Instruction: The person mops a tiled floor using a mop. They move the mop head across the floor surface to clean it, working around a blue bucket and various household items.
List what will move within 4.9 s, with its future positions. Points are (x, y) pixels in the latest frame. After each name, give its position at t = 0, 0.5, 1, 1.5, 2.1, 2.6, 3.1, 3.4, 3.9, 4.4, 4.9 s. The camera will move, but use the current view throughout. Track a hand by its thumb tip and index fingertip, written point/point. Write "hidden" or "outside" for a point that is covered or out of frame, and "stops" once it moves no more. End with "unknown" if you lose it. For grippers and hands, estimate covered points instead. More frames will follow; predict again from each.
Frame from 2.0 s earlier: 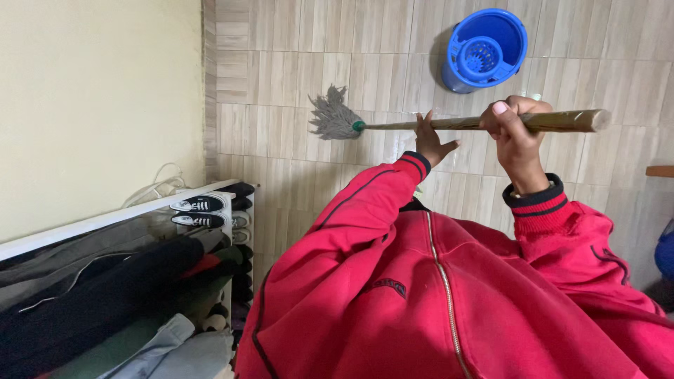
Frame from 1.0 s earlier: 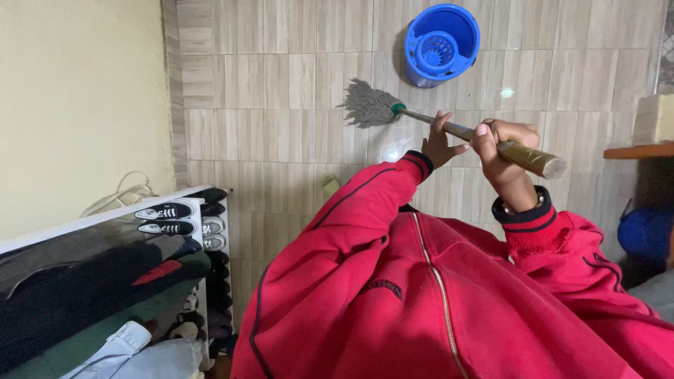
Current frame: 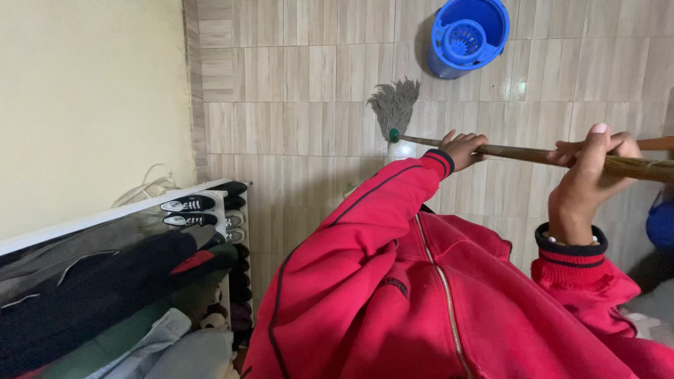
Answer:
string mop with wooden handle: (490, 149) (469, 159) (430, 162) (387, 152) (364, 142) (398, 131) (445, 123) (474, 121) (517, 134) (516, 158) (471, 169)
left hand: (486, 158)/(485, 148) (468, 165)/(468, 157) (428, 165)/(429, 160) (387, 155)/(386, 147) (373, 151)/(362, 136) (415, 146)/(385, 122) (461, 138)/(425, 111) (480, 131)/(451, 105) (507, 135)/(501, 123) (506, 163)/(504, 154) (460, 173)/(464, 165)
right hand: (600, 133)/(589, 163) (556, 152)/(551, 177) (503, 167)/(491, 178) (439, 153)/(430, 164) (405, 126)/(409, 146) (447, 107)/(459, 129) (499, 117)/(519, 143) (517, 128)/(520, 148) (585, 123)/(586, 158) (661, 136)/(648, 165) (588, 184)/(576, 193)

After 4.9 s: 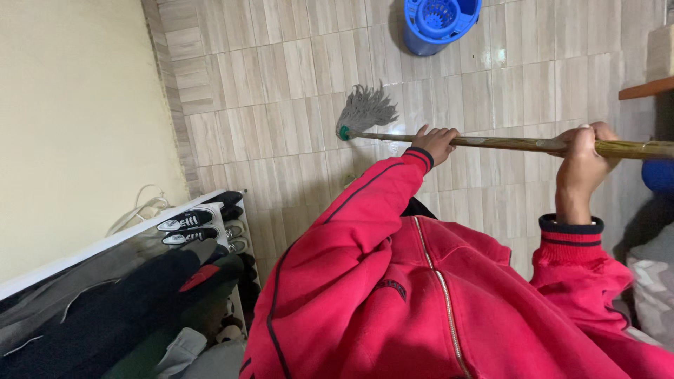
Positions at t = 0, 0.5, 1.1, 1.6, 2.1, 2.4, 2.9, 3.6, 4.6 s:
string mop with wooden handle: (463, 141) (414, 142) (376, 138) (393, 130) (435, 112) (457, 103) (500, 105) (509, 142) (404, 136)
left hand: (452, 147)/(455, 138) (408, 148)/(409, 138) (377, 145)/(372, 134) (409, 145)/(382, 120) (454, 115)/(415, 103) (471, 102)/(436, 87) (492, 109)/(485, 92) (503, 150)/(498, 138) (401, 141)/(396, 132)
right hand: (582, 138)/(572, 148) (505, 132)/(497, 138) (438, 124)/(430, 131) (461, 87)/(475, 106) (559, 64)/(554, 91) (562, 83)/(575, 110) (615, 93)/(608, 117) outside/(655, 151) (492, 125)/(488, 139)

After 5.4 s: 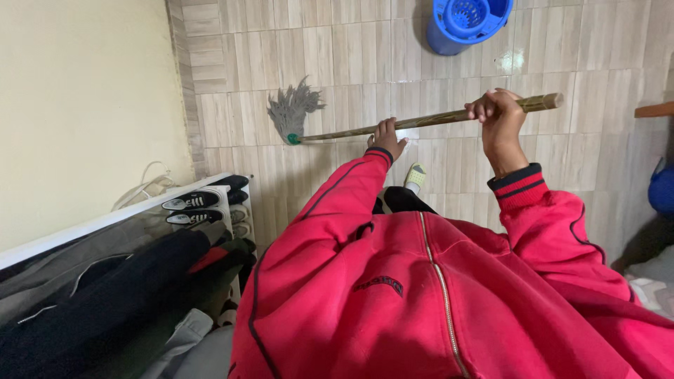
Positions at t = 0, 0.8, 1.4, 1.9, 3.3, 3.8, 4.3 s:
string mop with wooden handle: (405, 124) (460, 111) (500, 105) (524, 126) (428, 142) (396, 135) (425, 126)
left hand: (406, 141)/(392, 119) (476, 121)/(434, 97) (503, 104)/(475, 85) (519, 137)/(507, 124) (421, 148)/(420, 138) (397, 148)/(388, 128) (434, 146)/(406, 112)
right hand: (492, 94)/(496, 111) (565, 91)/(574, 121) (570, 109)/(576, 137) (649, 93)/(628, 128) (536, 138)/(524, 149) (476, 120)/(471, 134) (518, 91)/(522, 115)

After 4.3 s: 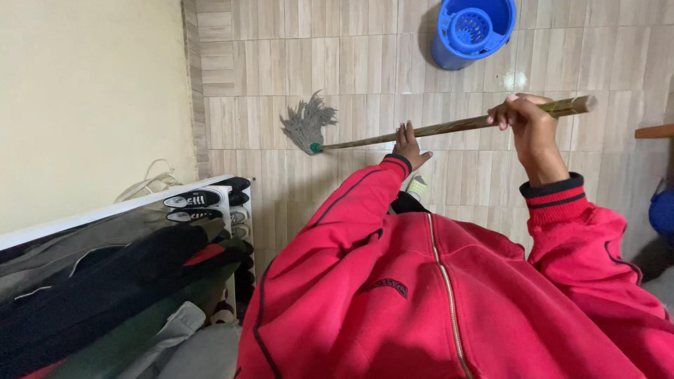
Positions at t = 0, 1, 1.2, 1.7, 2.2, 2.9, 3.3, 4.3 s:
string mop with wooden handle: (423, 132) (509, 113) (523, 115) (551, 136) (526, 161) (457, 160) (416, 144) (451, 122)
left hand: (433, 153)/(407, 119) (509, 139)/(488, 98) (522, 142)/(505, 102) (531, 158)/(534, 136) (504, 174)/(516, 159) (443, 167)/(450, 156) (405, 157)/(409, 142) (470, 134)/(432, 111)
right hand: (513, 97)/(517, 120) (606, 98)/(606, 138) (614, 101)/(615, 141) outside outside (595, 168)/(587, 169) (519, 132)/(509, 136) (574, 73)/(575, 100)

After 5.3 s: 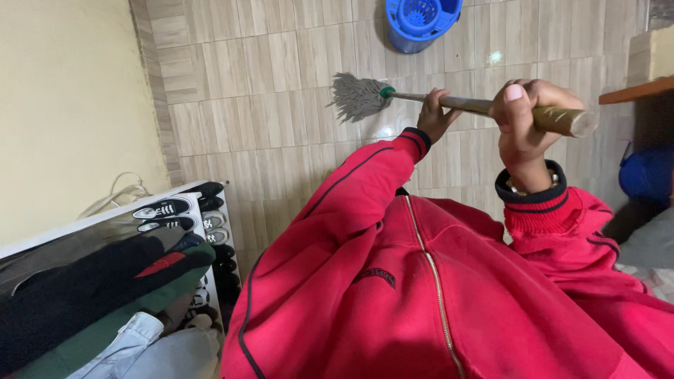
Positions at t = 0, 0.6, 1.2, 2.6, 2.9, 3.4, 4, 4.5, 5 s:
string mop with wooden handle: (453, 102) (458, 134) (415, 146) (332, 124) (345, 122) (370, 106) (417, 101) (426, 113) (398, 130)
left hand: (462, 109)/(446, 89) (458, 138)/(450, 137) (414, 151)/(413, 149) (347, 127)/(332, 121) (364, 120)/(347, 114) (396, 102)/(363, 85) (428, 104)/(416, 90) (426, 120)/(423, 112) (396, 136)/(395, 129)
right hand: (516, 85)/(527, 122) (602, 107)/(594, 113) (572, 147)/(554, 158) (405, 54)/(407, 67) (433, 43)/(428, 83) (461, 77)/(469, 111) (504, 93)/(516, 100) (593, 75)/(565, 111) (574, 108)/(558, 138)

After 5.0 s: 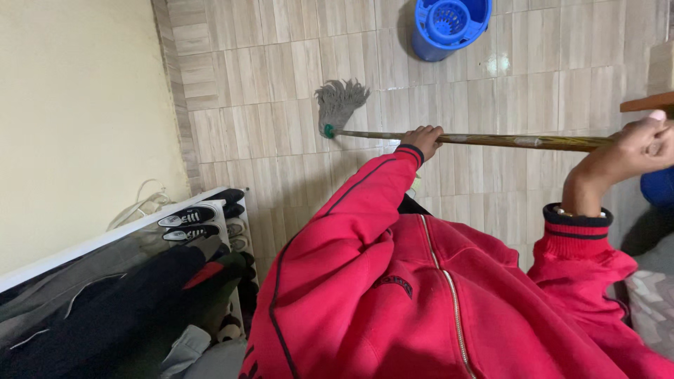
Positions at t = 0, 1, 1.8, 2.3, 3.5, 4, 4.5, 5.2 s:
string mop with wooden handle: (450, 138) (365, 136) (376, 105) (400, 68) (482, 14) (490, 53) (460, 80) (380, 84)
left hand: (439, 144)/(438, 137) (368, 149)/(361, 132) (396, 122)/(359, 107) (421, 87)/(377, 79) (481, 37)/(463, 20) (488, 62)/(477, 55) (451, 91)/(450, 84) (375, 99)/(378, 92)
right hand: (660, 118)/(640, 148) (481, 85)/(481, 111) (489, 3)/(499, 37) outside outside outside/(659, 19) (649, 43)/(642, 55) (534, 57)/(512, 76)

